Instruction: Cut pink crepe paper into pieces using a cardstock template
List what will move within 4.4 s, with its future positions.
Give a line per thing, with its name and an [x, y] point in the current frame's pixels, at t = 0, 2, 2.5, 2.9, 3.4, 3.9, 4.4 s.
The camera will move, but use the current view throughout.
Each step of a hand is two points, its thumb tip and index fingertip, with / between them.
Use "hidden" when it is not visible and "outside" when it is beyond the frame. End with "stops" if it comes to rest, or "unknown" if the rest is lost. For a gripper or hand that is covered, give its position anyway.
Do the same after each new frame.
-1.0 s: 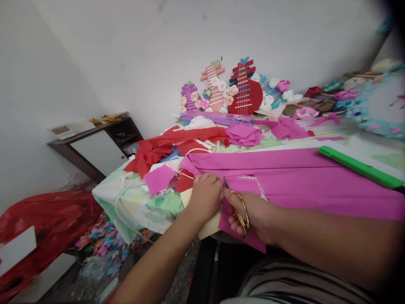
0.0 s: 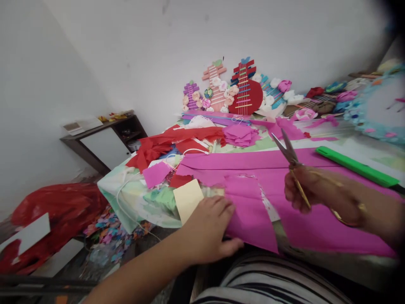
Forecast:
gold-handled scissors: [299, 171] [385, 140] [322, 147] [295, 150] [271, 152] [263, 146] [266, 142]
large pink crepe paper sheet: [307, 190] [307, 190] [307, 190] [307, 190] [300, 190] [293, 187] [292, 187]
small pink crepe paper piece: [250, 211] hidden [240, 133] stops
right hand: [294, 168]/[290, 195] [378, 141]/[365, 164] unknown

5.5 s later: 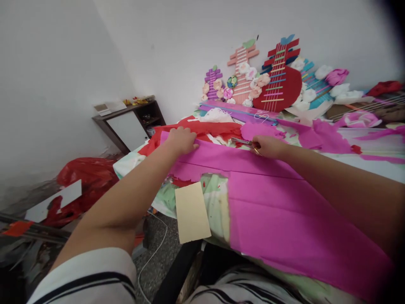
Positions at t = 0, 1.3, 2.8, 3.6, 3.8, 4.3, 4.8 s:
gold-handled scissors: [252, 145] [251, 173] [261, 210] [260, 210] [260, 211] hidden hidden
large pink crepe paper sheet: [275, 194] [283, 208] [284, 194] stops
cream cardstock template: [192, 212] [192, 212] [177, 184] [181, 187] [181, 190] [257, 220] [260, 209]
left hand: [202, 146]/[197, 142] [306, 302]/[280, 224] [182, 212]/[181, 182] [183, 213]/[188, 184] [185, 214]/[190, 185] [247, 245]/[266, 220] [263, 228]/[266, 205]
right hand: [253, 150]/[254, 150] [243, 183]/[254, 172] [256, 239]/[268, 216] [258, 240]/[267, 215] [258, 242]/[266, 215] unknown

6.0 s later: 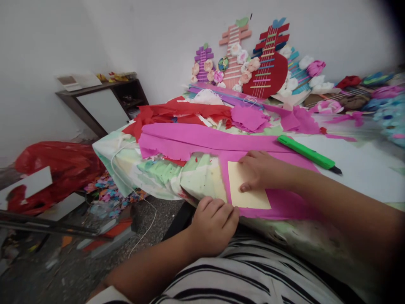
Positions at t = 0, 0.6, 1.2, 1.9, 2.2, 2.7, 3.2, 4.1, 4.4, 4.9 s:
green utility knife: [308, 153] [308, 153] [308, 153] [308, 153] [308, 155] [363, 86] [266, 124] [258, 138] [258, 136] [255, 138]
left hand: [234, 218]/[239, 211] [235, 223]/[238, 219] [235, 223]/[238, 219] [253, 211]/[249, 198] [255, 198]/[245, 201] [255, 196]/[250, 193] [251, 201]/[245, 197] [250, 196]/[249, 184] stops
right hand: [240, 190]/[239, 167] [239, 188]/[236, 166] [239, 189]/[236, 166] [273, 148]/[279, 141] [310, 151]/[320, 160] [300, 116]/[306, 122] [237, 134]/[233, 143] [230, 154]/[226, 157] [230, 151]/[226, 154] [229, 155]/[225, 158]

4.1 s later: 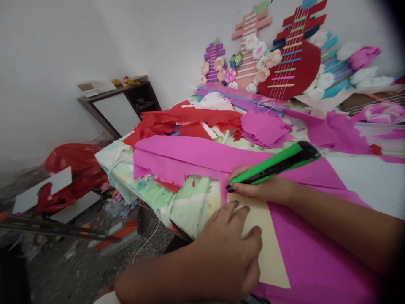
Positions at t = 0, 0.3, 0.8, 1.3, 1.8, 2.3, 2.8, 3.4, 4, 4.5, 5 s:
green utility knife: [274, 165] [275, 162] [272, 163] [274, 162] [276, 162] [277, 160] [280, 163] [281, 155] [281, 160] [282, 156] [277, 156]
right hand: [233, 186]/[228, 188] [233, 183]/[228, 184] [231, 186]/[227, 189] [232, 187]/[229, 191] [234, 186]/[227, 190] [236, 187]/[229, 190] [237, 189]/[231, 193] [240, 188]/[233, 188] [240, 190]/[235, 192] [241, 188]/[239, 191] [240, 188]/[242, 192]

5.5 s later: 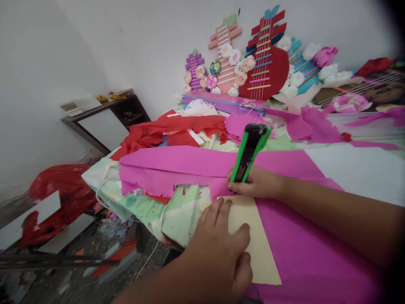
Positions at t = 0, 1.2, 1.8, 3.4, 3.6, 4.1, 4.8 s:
green utility knife: [249, 154] [235, 159] [232, 160] [243, 148] [239, 153] [240, 154] [244, 155]
right hand: [228, 187]/[235, 191] [228, 190]/[238, 193] [230, 190]/[241, 192] [231, 185]/[238, 188] [231, 187]/[241, 189] [234, 188]/[242, 189] [236, 189]/[245, 189]

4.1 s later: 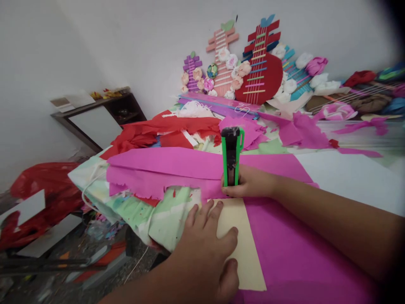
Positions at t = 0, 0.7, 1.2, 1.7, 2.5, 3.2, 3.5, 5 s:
green utility knife: [232, 157] [235, 158] [222, 165] [252, 154] [279, 164] stops
left hand: [233, 267]/[237, 235] [234, 269]/[236, 235] [234, 265]/[237, 232] [238, 268]/[243, 225] [242, 260]/[241, 228] [240, 260]/[242, 229] [240, 259]/[242, 227] [244, 260]/[251, 223]
right hand: [224, 191]/[233, 192] [226, 192]/[235, 192] [224, 195]/[238, 194] [230, 189]/[227, 188] [239, 191]/[235, 193] [240, 191]/[237, 193] [240, 194]/[236, 195] [244, 192]/[241, 194]

